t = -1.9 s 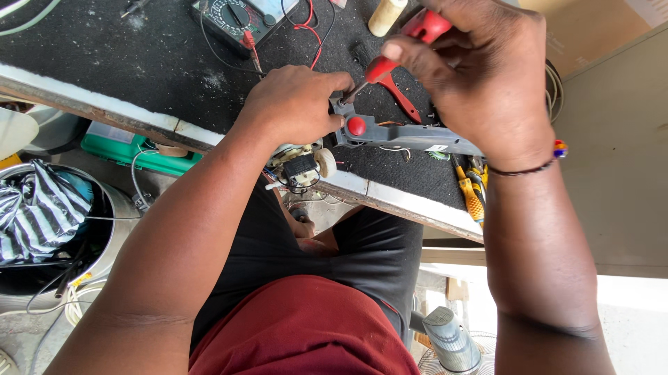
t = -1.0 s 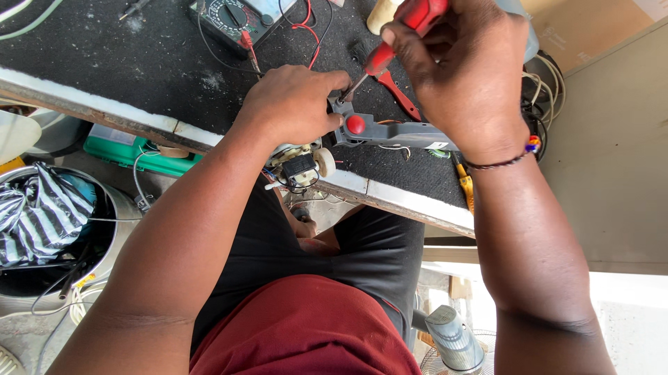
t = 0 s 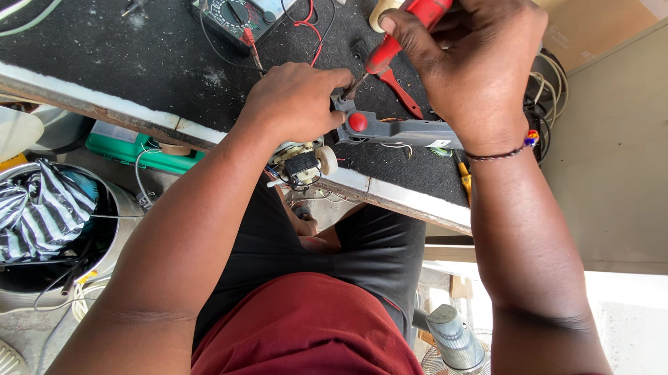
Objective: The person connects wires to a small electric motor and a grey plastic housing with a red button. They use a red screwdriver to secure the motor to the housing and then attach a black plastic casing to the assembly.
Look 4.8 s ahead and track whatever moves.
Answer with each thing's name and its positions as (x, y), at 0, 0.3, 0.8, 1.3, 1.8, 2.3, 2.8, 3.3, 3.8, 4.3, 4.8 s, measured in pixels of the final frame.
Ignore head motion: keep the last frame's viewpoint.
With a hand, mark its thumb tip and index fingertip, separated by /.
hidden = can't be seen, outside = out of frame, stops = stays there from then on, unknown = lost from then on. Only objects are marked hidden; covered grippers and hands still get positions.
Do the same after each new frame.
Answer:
red screwdriver: (395, 44) (392, 45) (391, 43) (386, 38) (594, 96) (616, 186) (526, 199) (518, 187) stops
grey housing with red button and attached motor: (358, 124) (357, 125) (359, 125) (358, 125) (358, 124) (360, 123) (353, 122) (351, 123) (349, 121) stops
left hand: (340, 114)/(341, 99) (339, 114)/(340, 98) (340, 115)/(340, 99) (339, 116)/(340, 102) (343, 116)/(341, 86) (353, 120)/(334, 85) (340, 114)/(329, 87) (335, 117)/(329, 86) (328, 113)/(330, 88) (330, 127)/(319, 84) (328, 125)/(317, 84)
right hand: (385, 11)/(412, 28) (388, 31)/(405, 29) (380, 43)/(400, 39) (369, 38)/(393, 34) (636, 97)/(646, 81) (614, 202)/(652, 207) (521, 215)/(543, 215) (434, 179)/(429, 164) (421, 120)/(403, 127) (425, 117)/(412, 125) (414, 145)/(406, 135)

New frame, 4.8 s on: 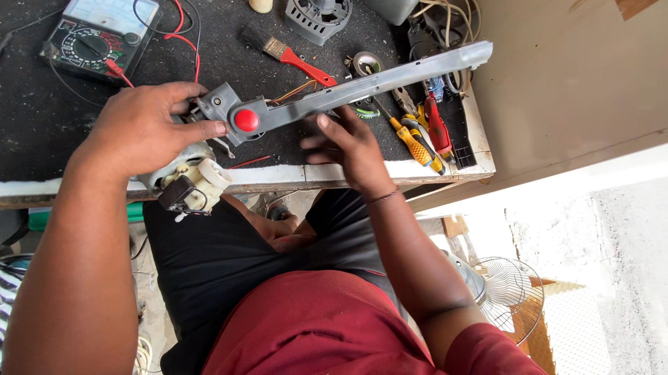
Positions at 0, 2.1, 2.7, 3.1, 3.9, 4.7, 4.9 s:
grey housing with red button and attached motor: (246, 121) (245, 66) (238, 76) (239, 78) (245, 71) (246, 74) (244, 79)
black plastic casing: (454, 120) outside outside (372, 1) outside (381, 0) (376, 8)
left hand: (226, 131)/(204, 92) (240, 89)/(189, 49) (233, 102)/(172, 72) (227, 104)/(176, 69) (244, 88)/(198, 45) (238, 87)/(193, 50) (235, 90)/(187, 51)
right hand: (320, 121)/(316, 111) outside (459, 6)/outside (278, 58)/(282, 13) (257, 37)/(265, 20) (277, 113)/(273, 99) (280, 123)/(272, 110)

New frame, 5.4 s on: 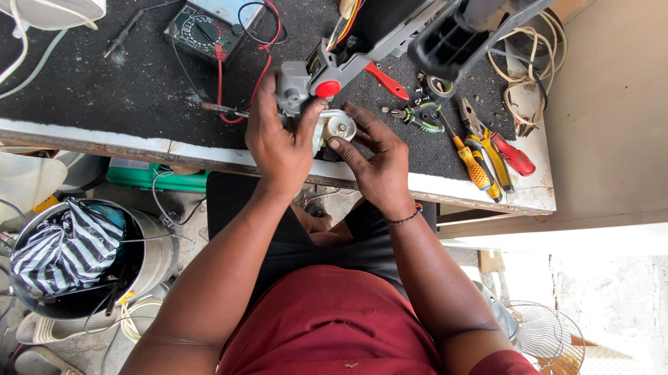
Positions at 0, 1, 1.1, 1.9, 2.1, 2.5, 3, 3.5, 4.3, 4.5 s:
grey housing with red button and attached motor: (327, 90) (321, 66) (327, 67) (330, 81) (326, 90) (324, 95) (322, 94) stops
black plastic casing: (470, 33) (408, 6) (417, 5) (448, 35) (462, 46) (479, 47) (477, 46) (464, 42) stops
left hand: (321, 104)/(274, 74) (312, 84)/(295, 41) (318, 82)/(307, 67) (321, 93)/(315, 73) (320, 102)/(322, 81) (314, 105)/(314, 92) (323, 103)/(321, 81) (322, 104)/(323, 77) (322, 103)/(322, 80) (324, 102)/(321, 83)
right hand: (333, 144)/(348, 108) (335, 117)/(339, 78) (338, 117)/(341, 78) (335, 119)/(349, 90) (335, 120)/(349, 92) (332, 119)/(330, 105) (331, 112)/(338, 88) (334, 115)/(341, 98) (343, 120)/(346, 104) (345, 120)/(346, 108)

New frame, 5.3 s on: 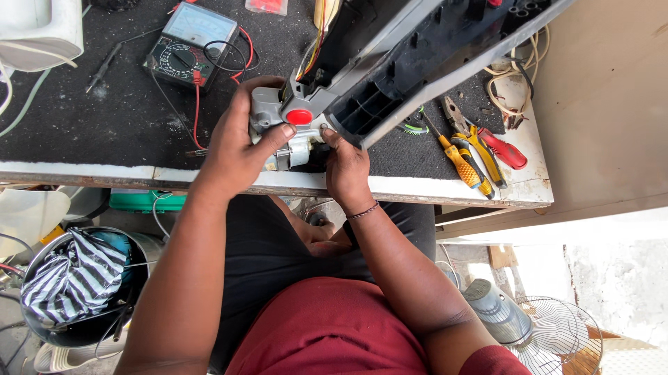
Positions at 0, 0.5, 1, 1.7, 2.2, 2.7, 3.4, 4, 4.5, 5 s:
grey housing with red button and attached motor: (299, 117) (301, 128) (298, 127) (296, 127) (295, 128) (290, 128) (292, 125) (290, 108) (294, 119) (296, 124)
black plastic casing: (444, 63) (469, 97) (465, 96) (458, 110) (461, 112) (445, 113) (435, 111) (419, 69) (462, 78) (473, 93)
left hand: (294, 131)/(277, 84) (307, 142)/(259, 92) (314, 135)/(246, 81) (310, 139)/(267, 85) (308, 140)/(265, 85) (309, 139)/(263, 84) (314, 136)/(259, 72) (306, 125)/(243, 53) (307, 134)/(247, 62) (308, 137)/(248, 65)
right hand: (326, 132)/(328, 121) (326, 137)/(335, 108) (326, 140)/(331, 112) (376, 167)/(378, 150) (381, 170)/(380, 156) (392, 171)/(389, 159) (402, 174)/(397, 165) (392, 161)/(387, 155) (371, 159)/(366, 155) (338, 135)/(334, 134)

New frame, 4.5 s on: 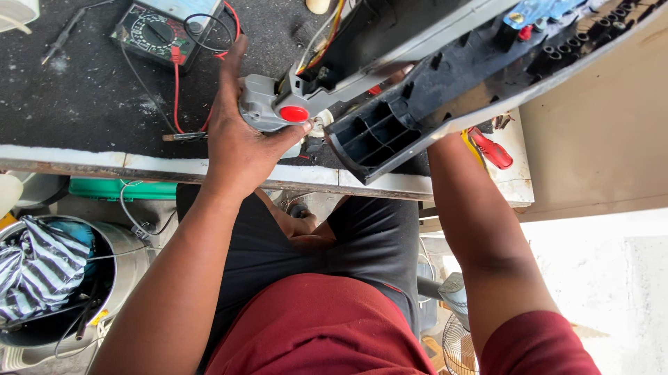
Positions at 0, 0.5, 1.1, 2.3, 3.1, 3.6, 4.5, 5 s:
grey housing with red button and attached motor: (293, 110) (295, 116) (298, 117) (298, 112) (298, 110) (298, 109) (298, 105) (298, 98)
black plastic casing: (475, 78) (486, 95) (490, 92) (491, 77) (491, 73) (492, 66) (489, 57) (475, 36)
right hand: (364, 154)/(359, 150) (336, 129)/(332, 127) (332, 128)/(333, 128) (326, 131)/(324, 126) (327, 122)/(334, 124) (322, 124)/(327, 123) (322, 123)/(320, 121) (325, 134)/(322, 117)

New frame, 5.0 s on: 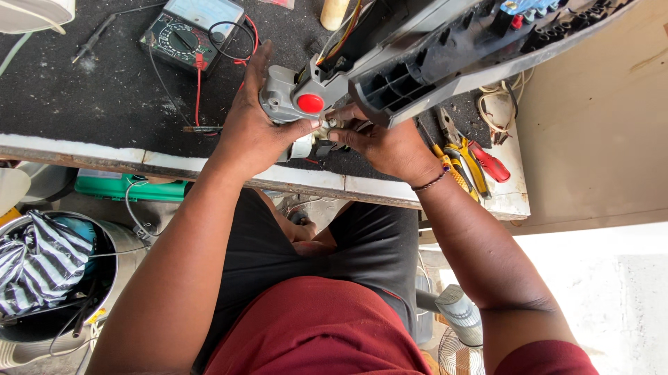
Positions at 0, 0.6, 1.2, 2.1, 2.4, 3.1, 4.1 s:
red screwdriver: (488, 162) (488, 162) (488, 162) (488, 162) (488, 162) hidden (496, 148)
grey housing with red button and attached motor: (310, 102) (310, 95) (311, 81) (312, 82) (312, 85) (309, 107) (310, 105)
black plastic casing: (475, 52) (473, 41) (447, 20) (451, 17) (448, 24) (465, 79) (477, 68)
left hand: (317, 124)/(268, 45) (305, 114)/(247, 46) (314, 120)/(327, 100) (339, 134)/(322, 101) (339, 138)/(323, 105) (337, 146)/(321, 116) (339, 148)/(319, 116)
right hand: (333, 137)/(331, 121) (330, 132)/(327, 117) (331, 123)/(333, 109) (336, 109)/(342, 112) (348, 97)/(339, 104) (458, 144)/(457, 143) (501, 164)/(502, 150)

